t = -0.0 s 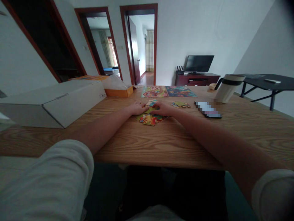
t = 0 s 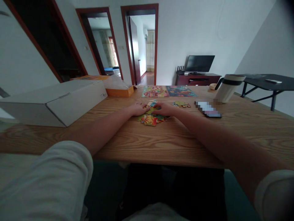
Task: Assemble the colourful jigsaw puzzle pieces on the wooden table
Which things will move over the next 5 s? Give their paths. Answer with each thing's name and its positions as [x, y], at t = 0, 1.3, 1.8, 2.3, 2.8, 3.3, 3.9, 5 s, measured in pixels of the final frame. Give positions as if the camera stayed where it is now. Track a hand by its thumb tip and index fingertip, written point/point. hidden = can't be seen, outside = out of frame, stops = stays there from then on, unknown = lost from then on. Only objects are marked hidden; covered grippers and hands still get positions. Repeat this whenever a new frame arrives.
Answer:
red and yellow jigsaw pieces: [148, 120] [148, 120] [148, 120] [148, 120] [148, 120] [148, 120] [148, 120] [153, 127]
left hand: [151, 108]/[147, 104] [152, 108]/[153, 106] [148, 105]/[146, 101] [149, 107]/[149, 106] [145, 103]/[148, 98] [162, 109]/[158, 96] [155, 103]/[153, 96] [159, 121]/[158, 115]
right hand: [151, 114]/[152, 109] [171, 104]/[173, 106] [178, 100]/[178, 95] [179, 100]/[178, 93] [181, 98]/[180, 92] [171, 104]/[168, 97] [172, 101]/[170, 99] [176, 109]/[176, 106]

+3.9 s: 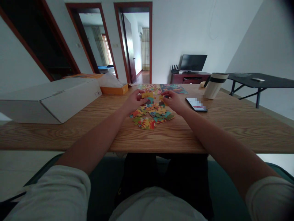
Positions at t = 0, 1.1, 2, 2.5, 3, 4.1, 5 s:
left hand: [148, 100]/[146, 94] [151, 116]/[151, 112] [147, 122]/[148, 110] [159, 127]/[161, 113] [160, 124]/[159, 115] stops
right hand: [163, 98]/[162, 96] [168, 106]/[168, 103] [170, 103]/[171, 103] [191, 94]/[195, 95] unknown

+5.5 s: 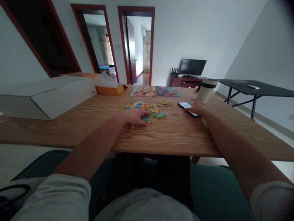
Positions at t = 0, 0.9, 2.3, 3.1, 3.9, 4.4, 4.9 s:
black smartphone: [189, 109] [189, 109] [189, 109] [189, 109] [193, 108] stops
left hand: [146, 125]/[149, 118] [146, 126]/[149, 118] [147, 126]/[149, 120] [147, 125]/[149, 118] [148, 126]/[151, 118] [137, 104]/[140, 101] [141, 125]/[143, 117]
right hand: [183, 109]/[192, 99] [183, 110]/[191, 100] [184, 110]/[191, 101] [184, 110]/[191, 101] [187, 109]/[197, 102] [160, 103]/[160, 101] [161, 113]/[159, 110]

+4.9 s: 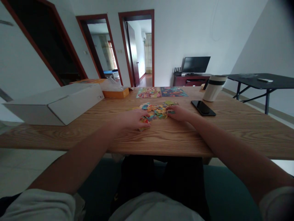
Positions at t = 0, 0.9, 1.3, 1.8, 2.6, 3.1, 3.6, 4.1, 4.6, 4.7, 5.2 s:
red and yellow jigsaw pieces: [143, 123] [135, 124] [132, 124] stops
right hand: [168, 114]/[165, 110] [178, 108]/[175, 106] [176, 113]/[173, 113] [169, 114]/[169, 113] [168, 118]/[168, 114] [172, 114]/[172, 112] [170, 112]/[170, 111] [165, 116]/[165, 111] [166, 117]/[165, 112] [167, 116]/[165, 111] [169, 115]/[168, 109]

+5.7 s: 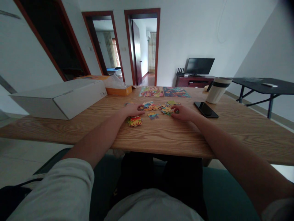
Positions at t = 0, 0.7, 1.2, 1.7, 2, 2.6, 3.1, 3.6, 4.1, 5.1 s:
red and yellow jigsaw pieces: [135, 122] [135, 122] [135, 122] [135, 122] [135, 122] [136, 121] [132, 115] [127, 109] stops
left hand: [145, 113]/[144, 106] [145, 108]/[147, 104] [140, 108]/[141, 101] [132, 117]/[136, 108] [133, 117]/[136, 108] [139, 127]/[146, 113] [144, 118]/[147, 111] [155, 118]/[155, 111] [153, 121]/[155, 113] [152, 122]/[154, 114]
right hand: [171, 115]/[170, 109] [172, 115]/[171, 109] [172, 115]/[171, 110] [172, 115]/[170, 110] [172, 115]/[171, 111] [172, 115]/[171, 109] [166, 113]/[164, 107] [167, 116]/[165, 111] [171, 114]/[168, 105] [166, 113]/[163, 105]

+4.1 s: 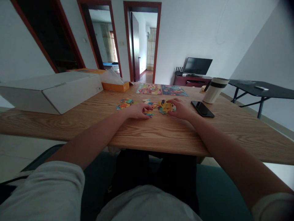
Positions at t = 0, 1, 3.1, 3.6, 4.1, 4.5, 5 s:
yellow jigsaw piece: [167, 107] [166, 107] [157, 118] stops
left hand: [150, 118]/[152, 111] [149, 120]/[151, 111] [147, 121]/[154, 118] [147, 120]/[154, 119] [153, 120]/[153, 118] [151, 121]/[152, 116] [150, 121]/[151, 118]
right hand: [168, 112]/[166, 103] [163, 111]/[161, 103] [159, 121]/[155, 120] [159, 121]/[155, 119] [159, 121]/[155, 119] [160, 121]/[156, 115] [161, 119]/[158, 114]

